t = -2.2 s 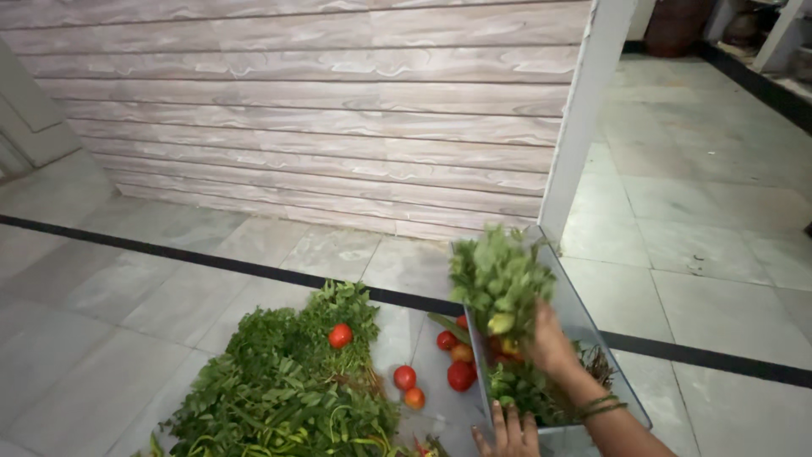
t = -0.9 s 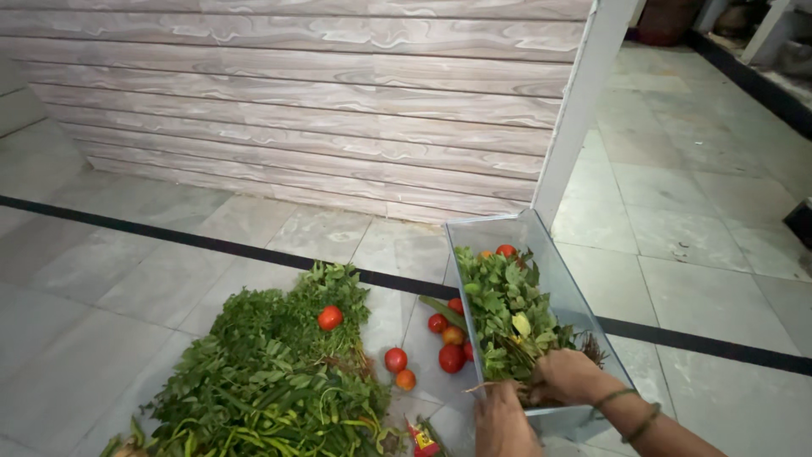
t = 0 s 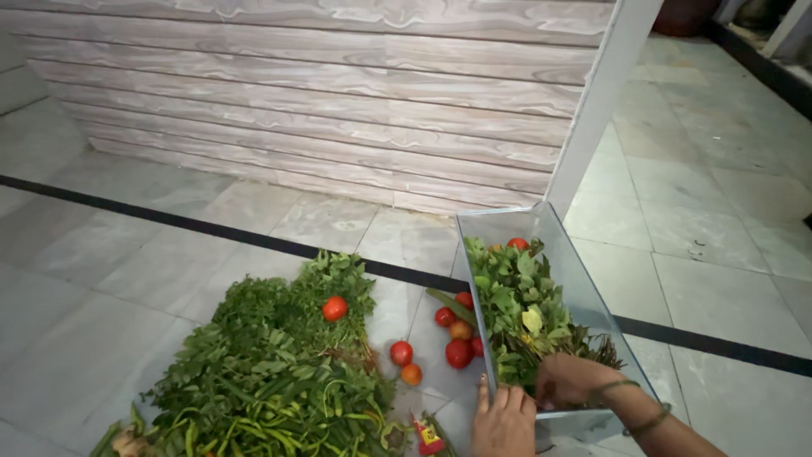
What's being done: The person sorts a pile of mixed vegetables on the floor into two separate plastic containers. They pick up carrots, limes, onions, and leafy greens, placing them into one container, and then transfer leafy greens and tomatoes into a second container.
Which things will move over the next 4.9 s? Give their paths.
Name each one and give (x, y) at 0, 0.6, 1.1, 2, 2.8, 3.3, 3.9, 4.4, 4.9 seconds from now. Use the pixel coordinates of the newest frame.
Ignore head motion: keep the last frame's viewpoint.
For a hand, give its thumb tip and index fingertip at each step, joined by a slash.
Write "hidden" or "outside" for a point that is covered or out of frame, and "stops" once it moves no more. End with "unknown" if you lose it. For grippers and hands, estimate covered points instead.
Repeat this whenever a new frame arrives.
clear plastic fridge drawer: (548, 317) (549, 318) (582, 328) (491, 304) stops
bunch of broad leafy greens with brown stems: (535, 320) (547, 353) stops
bundle of curry leaf sprigs: hidden hidden hidden hidden hidden (324, 363) (281, 292) (327, 270) (266, 342)
long curry leaf branch: hidden hidden hidden hidden (96, 410) (96, 410) (96, 410) (118, 407) (134, 410)
left hand: (534, 414)/(527, 399) (521, 407)/(513, 379) (608, 425)/(604, 394) (428, 352)/(429, 298) (126, 442)/(121, 375) (240, 416)/(224, 375) (248, 363)/(245, 353) (161, 414)/(171, 410) (197, 433)/(186, 423)
right hand: (552, 403)/(538, 404) (581, 411)/(580, 407) (659, 409)/(656, 381) (481, 316)/(489, 262) (288, 313)/(293, 287) (340, 392)/(342, 367) (273, 335)/(289, 332) (317, 292)/(323, 303) (277, 379)/(282, 360)

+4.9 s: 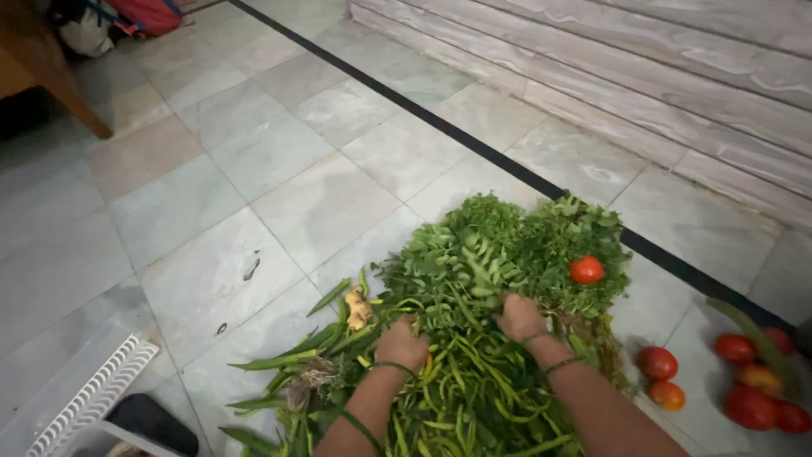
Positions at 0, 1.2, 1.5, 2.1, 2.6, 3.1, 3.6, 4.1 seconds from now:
bundle of curry leaf sprigs: (488, 273) (570, 222) (527, 235) (801, 108) outside outside (806, 238) outside
long curry leaf branch: (425, 298) (424, 248) (443, 232) hidden (261, 231) (473, 259) (773, 333) (432, 252)
left hand: (426, 334)/(413, 317) (450, 262)/(451, 279) (453, 252)/(444, 275) (538, 104)/(536, 109) (358, 171)/(377, 192) (483, 216)/(463, 211) (563, 264)/(526, 261) (438, 223)/(440, 230)
right hand: (494, 316)/(501, 299) (544, 223)/(526, 230) (501, 249)/(501, 263) (737, 131)/(665, 132) outside (760, 286)/(745, 346) (732, 322)/(663, 322) outside

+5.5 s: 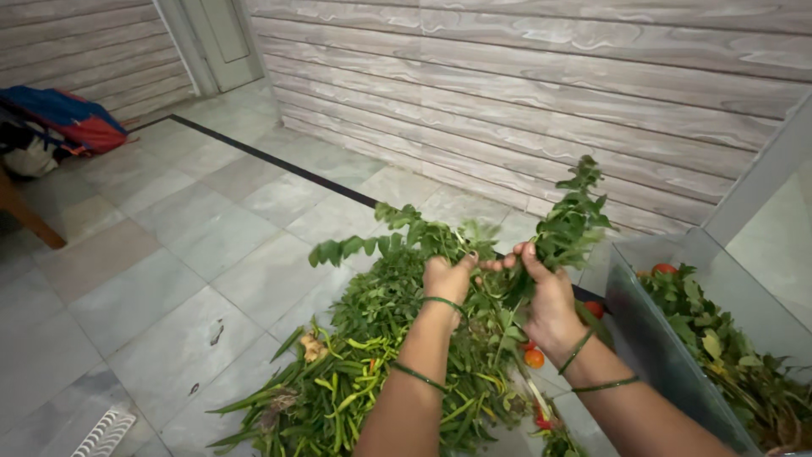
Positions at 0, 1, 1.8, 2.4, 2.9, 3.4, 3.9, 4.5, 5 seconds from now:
bundle of curry leaf sprigs: (567, 228) (617, 207) (644, 228) (599, 225) (644, 231) (668, 226) (599, 239) (649, 229) (591, 239)
long curry leaf branch: (444, 244) (507, 241) (546, 244) (500, 233) (539, 238) (547, 233) (503, 231) (535, 246) (499, 246)
left hand: (473, 254)/(461, 272) (539, 271)/(532, 278) (564, 253)/(560, 277) (513, 241)/(512, 263) (562, 243)/(557, 257) (567, 244)/(572, 253) (513, 223)/(524, 235) (553, 245)/(560, 251) (521, 245)/(523, 246)
right hand: (526, 245)/(517, 254) (572, 253)/(572, 244) (596, 265)/(599, 275) (556, 260)/(570, 273) (594, 264)/(587, 271) (609, 248)/(603, 242) (560, 269)/(558, 273) (596, 251)/(584, 258) (560, 285)/(566, 281)

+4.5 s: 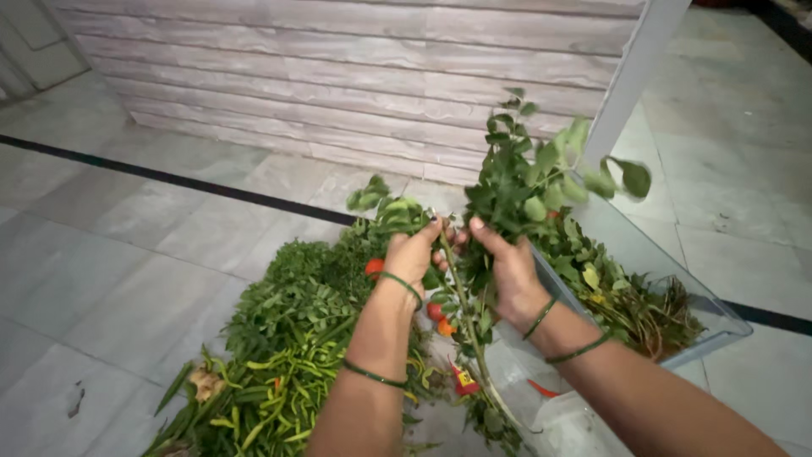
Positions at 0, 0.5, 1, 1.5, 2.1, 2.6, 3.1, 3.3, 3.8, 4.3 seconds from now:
bundle of curry leaf sprigs: (520, 190) (469, 210) (501, 195) (521, 185) (437, 215) (464, 178) (500, 187) (422, 208) (472, 186) (476, 188)
long curry leaf branch: (419, 226) (385, 231) (380, 213) (274, 243) (349, 198) (277, 226) (226, 254) (278, 222) (408, 258) (378, 255)
left hand: (436, 222)/(445, 226) (407, 226)/(410, 227) (398, 225)/(410, 208) (302, 236)/(301, 240) (407, 250)/(416, 238) (325, 221)/(329, 220) (263, 245)/(259, 246) (318, 234)/(316, 238) (419, 275)/(407, 261) (373, 230)/(380, 231)
right hand: (473, 224)/(463, 233) (446, 268)/(453, 260) (467, 247)/(466, 245) (480, 235)/(473, 229) (420, 261)/(424, 244) (425, 240)/(430, 258) (459, 235)/(463, 255) (407, 285)/(417, 283) (430, 235)/(434, 234) (429, 234)/(419, 248)

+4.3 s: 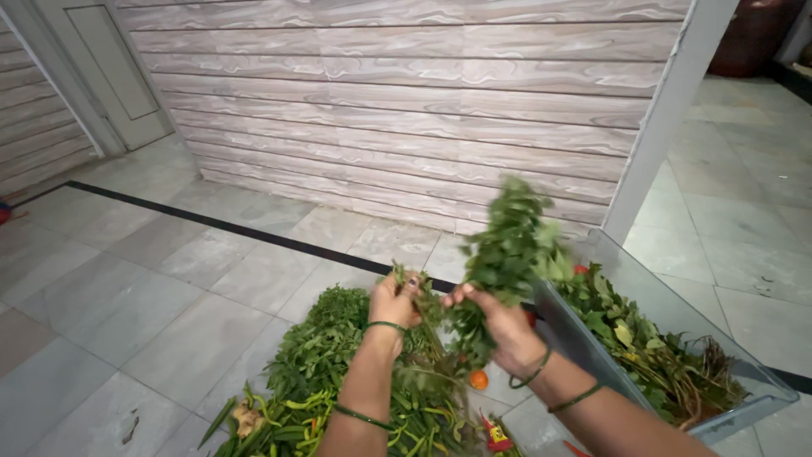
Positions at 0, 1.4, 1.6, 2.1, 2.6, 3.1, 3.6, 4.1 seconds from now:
bundle of curry leaf sprigs: (510, 248) (606, 300) (611, 307) (610, 292) (617, 302) (626, 292) (617, 300) (614, 299)
left hand: (415, 282)/(420, 282) (629, 358)/(612, 324) (633, 363)/(615, 325) (628, 346)/(612, 306) (622, 351)/(599, 304) stops
right hand: (467, 287)/(458, 299) (627, 355)/(625, 321) (645, 379)/(629, 346) (637, 357)/(627, 319) (646, 365)/(625, 328) (624, 344)/(609, 305) (613, 356)/(604, 322) (608, 356)/(594, 321)

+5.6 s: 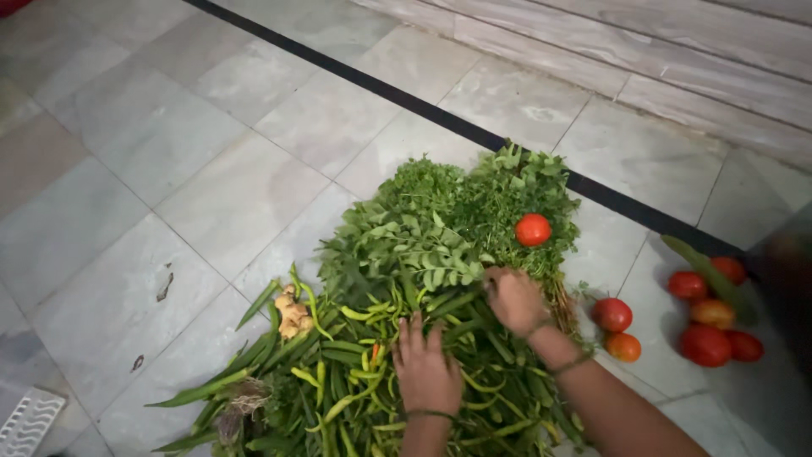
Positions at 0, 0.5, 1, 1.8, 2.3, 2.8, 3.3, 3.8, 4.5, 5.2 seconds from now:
light green curry leaf branch: (425, 251) (431, 254) hidden (518, 170) (266, 212) (485, 72) (268, 121) (389, 171) (395, 157) (580, 59)
left hand: (446, 352)/(436, 321) (496, 321)/(504, 325) outside (621, 352)/(589, 374) (510, 302)/(507, 346) (567, 313)/(573, 318) (427, 299)/(448, 302) (474, 324)/(488, 323) (522, 342)/(506, 291) (601, 316)/(609, 329)
right hand: (489, 284)/(487, 274) (535, 351)/(519, 338) unknown

